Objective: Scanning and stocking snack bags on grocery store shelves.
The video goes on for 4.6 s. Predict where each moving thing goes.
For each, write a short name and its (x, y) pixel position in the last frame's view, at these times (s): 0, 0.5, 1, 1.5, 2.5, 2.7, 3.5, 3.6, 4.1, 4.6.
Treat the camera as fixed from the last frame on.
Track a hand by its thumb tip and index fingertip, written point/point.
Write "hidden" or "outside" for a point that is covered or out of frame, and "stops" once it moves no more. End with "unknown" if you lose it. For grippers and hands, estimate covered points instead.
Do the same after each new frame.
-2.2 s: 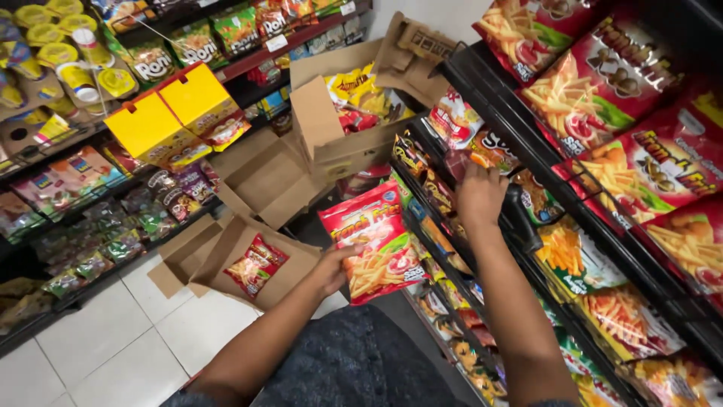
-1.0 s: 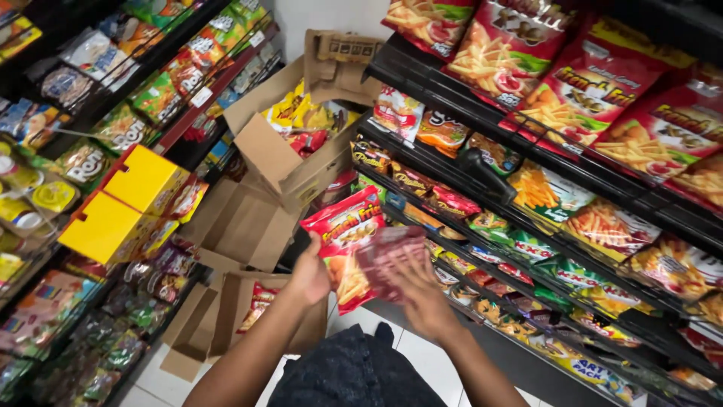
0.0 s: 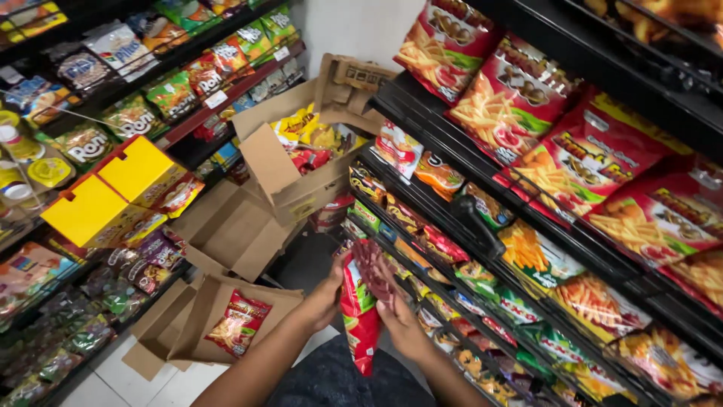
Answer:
red French Fries snack bag: (359, 311) (294, 288) (255, 284) (264, 296) (269, 277) (267, 270) (243, 260) (240, 262) (256, 259) (253, 250)
maroon checked cloth: (375, 271) (309, 273) (439, 179) (413, 195) (427, 200) stops
black handheld barcode scanner: (477, 224) (477, 224) (477, 224) (477, 224) (455, 256) (412, 280) (359, 290) (396, 268) (448, 214) (452, 205)
left hand: (336, 265)/(359, 247) (252, 246)/(311, 244) (185, 255)/(252, 243) (192, 268)/(257, 253) (211, 265)/(262, 250) (207, 260)/(259, 244) (188, 258)/(232, 236) (183, 260)/(228, 237) (202, 255)/(245, 232) (198, 245)/(230, 224)
right hand: (379, 297)/(378, 266) (313, 310)/(301, 284) (410, 194)/(420, 181) (409, 192)/(431, 188) (453, 272)/(477, 270) (410, 296)/(434, 284) (360, 312)/(364, 300) (390, 290)/(398, 273) (449, 226)/(466, 207) (451, 221)/(466, 215)

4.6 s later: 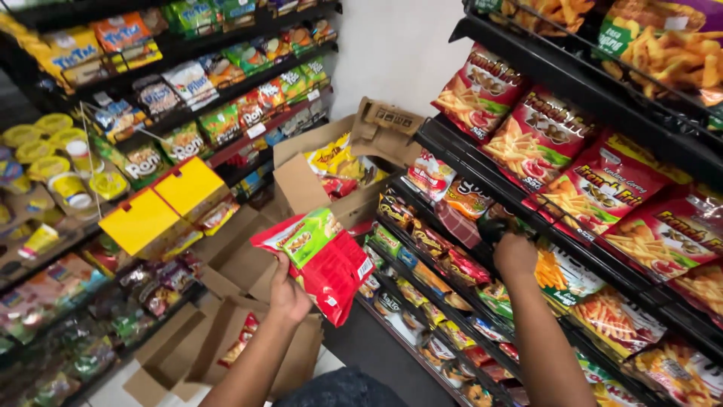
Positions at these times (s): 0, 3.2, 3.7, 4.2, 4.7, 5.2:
red French Fries snack bag: (320, 262) (507, 100) (491, 98) (491, 98) (499, 104) (502, 105)
black handheld barcode scanner: (494, 230) (517, 241) stops
left hand: (279, 253)/(301, 237) (529, 130)/(500, 70) (555, 169)/(600, 122) (541, 170)/(578, 129) (493, 136)/(511, 73) (491, 138)/(516, 73)

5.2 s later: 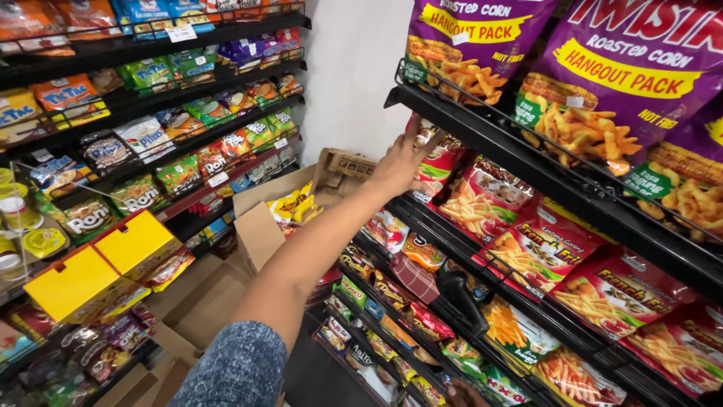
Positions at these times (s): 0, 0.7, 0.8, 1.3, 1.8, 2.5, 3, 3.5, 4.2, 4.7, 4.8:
red French Fries snack bag: (435, 162) (395, 147) stops
red French Fries snack bag: hidden (212, 405) (212, 405) (212, 405) (218, 383) outside outside (316, 350) (306, 387) (284, 365) (277, 359)
left hand: (427, 194)/(443, 132) (292, 361)/(289, 337) outside/(248, 401) outside (193, 384)/(188, 380) outside outside (270, 398)/(281, 389) (276, 388)/(280, 370) (252, 373)/(264, 355) (231, 369)/(254, 353)
right hand: (450, 385)/(454, 379) (383, 379)/(381, 369) (364, 381)/(363, 371) outside outside outside outside (320, 356)/(307, 356) (309, 395)/(301, 376) (354, 327)/(364, 308) (366, 307)/(375, 294)

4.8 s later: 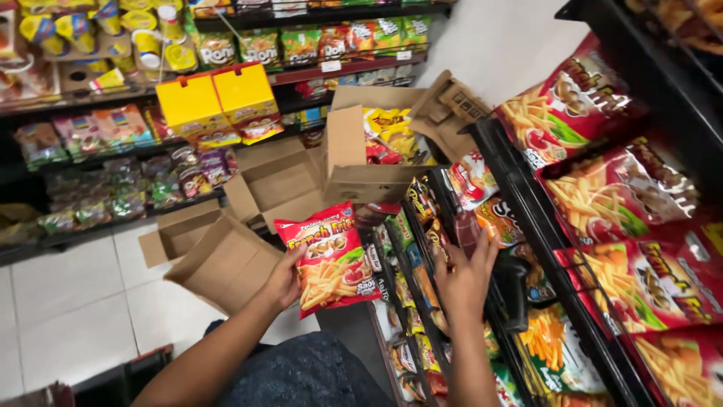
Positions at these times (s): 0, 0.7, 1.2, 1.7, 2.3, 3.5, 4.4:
red French Fries snack bag: (329, 258) (304, 269) (314, 290) (326, 253) (350, 270) (327, 249) (293, 265)
maroon checked cloth: (467, 231) (442, 227) (304, 242) (385, 291) (362, 277) (469, 221) (455, 237)
black handheld barcode scanner: (512, 288) (512, 288) (512, 288) (512, 288) (512, 288) (512, 288) (505, 275)
left hand: (305, 244)/(323, 241) (251, 227)/(284, 237) (286, 238)/(313, 251) (269, 203)/(312, 223) (321, 228)/(362, 247) (285, 205)/(327, 211) (245, 206)/(279, 219)
right hand: (435, 252)/(447, 245) (439, 245)/(454, 236) (299, 274)/(293, 237) (385, 303)/(386, 279) (362, 304)/(369, 271) (461, 241)/(471, 216) (496, 280)/(522, 294)

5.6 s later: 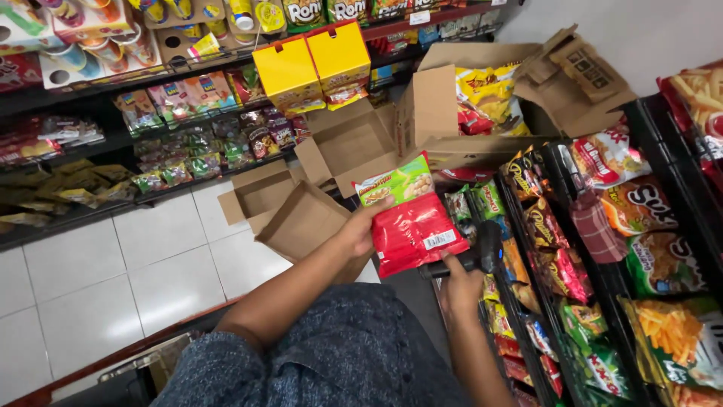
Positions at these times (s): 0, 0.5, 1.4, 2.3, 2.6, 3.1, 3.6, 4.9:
red French Fries snack bag: (409, 217) (388, 184) (380, 196) (385, 196) (380, 211) (399, 227) (458, 216) outside
black handheld barcode scanner: (479, 251) (472, 248) (455, 260) (498, 248) (644, 268) (631, 253) (640, 276) (640, 276)
left hand: (390, 199)/(402, 195) (372, 172)/(375, 160) (388, 174)/(390, 172) (388, 178)/(390, 168) (376, 194)/(380, 183) (398, 210)/(402, 200) (460, 219)/(450, 192) outside
right hand: (444, 252)/(455, 240) (454, 261)/(459, 261) (476, 274)/(462, 247) (512, 278)/(516, 242) (638, 279)/(674, 280) (622, 262)/(651, 265) (482, 283)/(520, 246) (625, 371)/(647, 365)

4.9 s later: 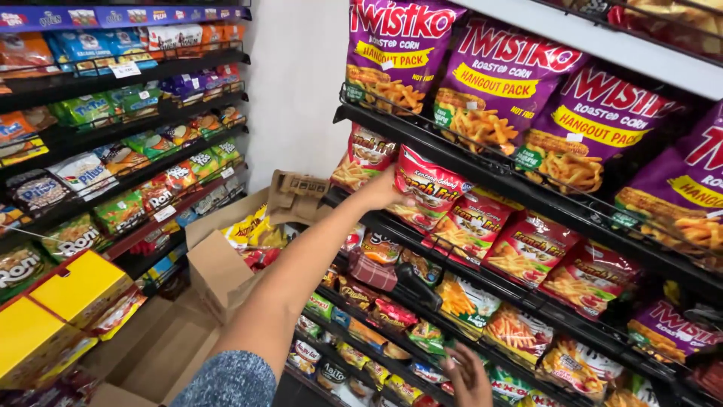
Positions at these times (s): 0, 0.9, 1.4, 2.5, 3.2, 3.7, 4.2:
left hand: (413, 204)/(411, 165) (411, 213)/(412, 192) (422, 176)/(407, 158) (409, 152)/(407, 148) outside outside outside
right hand: (451, 362)/(458, 344) (450, 376)/(452, 363) (439, 383)/(442, 372) (427, 376)/(429, 368) (318, 379)/(308, 374) outside outside

